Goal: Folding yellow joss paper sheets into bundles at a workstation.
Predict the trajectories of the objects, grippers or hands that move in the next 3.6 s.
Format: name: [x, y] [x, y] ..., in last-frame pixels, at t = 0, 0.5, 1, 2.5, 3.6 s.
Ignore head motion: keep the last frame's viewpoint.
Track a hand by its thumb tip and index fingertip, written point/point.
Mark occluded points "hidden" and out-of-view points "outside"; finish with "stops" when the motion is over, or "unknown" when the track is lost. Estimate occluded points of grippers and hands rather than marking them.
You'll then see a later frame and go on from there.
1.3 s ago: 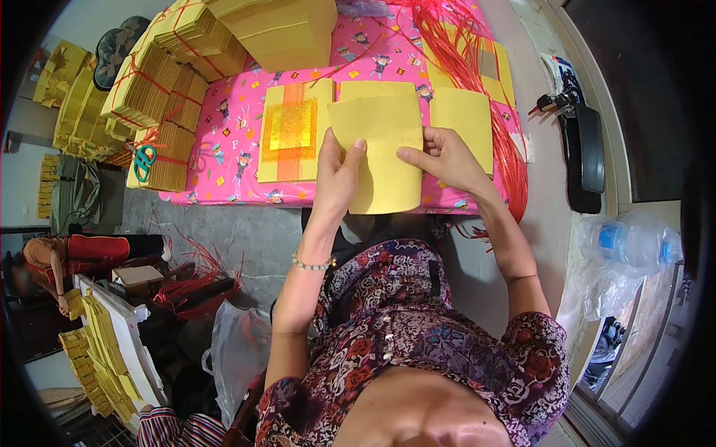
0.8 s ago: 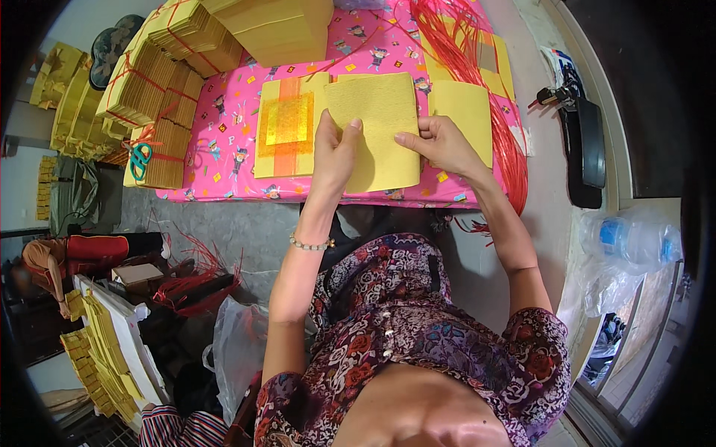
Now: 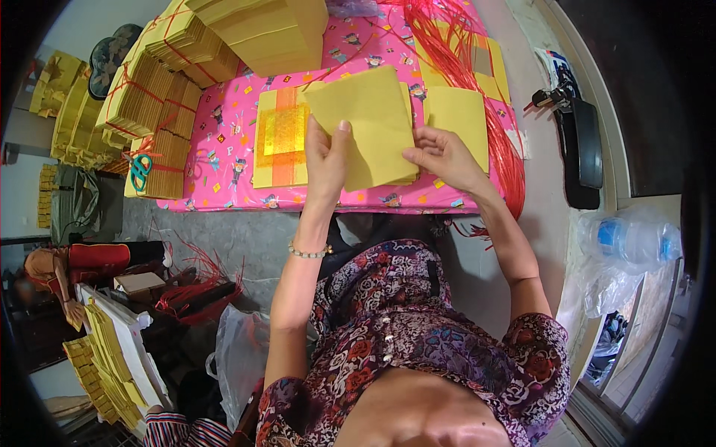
sheaf of yellow joss paper: [365, 129] [405, 167] [450, 127] [456, 132] [458, 127]
sheaf of yellow joss paper with silver foil: [376, 110] [376, 110] [376, 110] [376, 110] [366, 135]
left hand: [343, 122]/[337, 103] [386, 149]/[381, 124] [430, 105]/[428, 98] [435, 114]/[426, 113] [373, 180]/[371, 169]
right hand: [404, 156]/[404, 156] [438, 116]/[430, 119] [475, 117]/[468, 126] [461, 130]/[473, 105] [406, 177]/[410, 170]

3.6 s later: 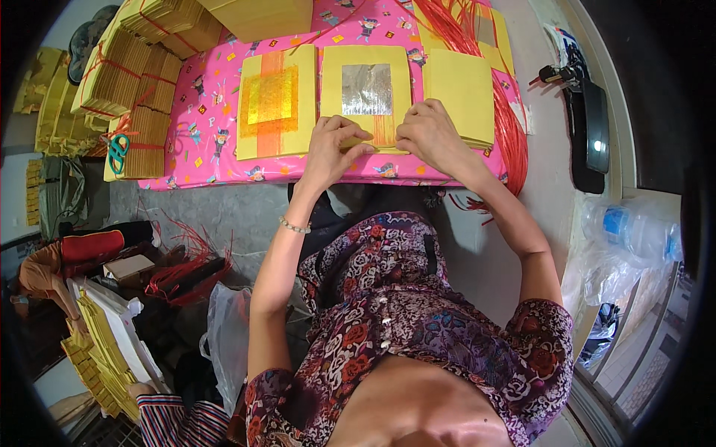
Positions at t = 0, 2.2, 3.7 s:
sheaf of yellow joss paper with silver foil: [366, 96] [363, 73] [380, 121]
left hand: [367, 149]/[366, 137] [344, 115]/[351, 100] [365, 128]/[345, 108]
right hand: [403, 146]/[407, 139] [400, 99]/[417, 59] [389, 130]/[388, 107]

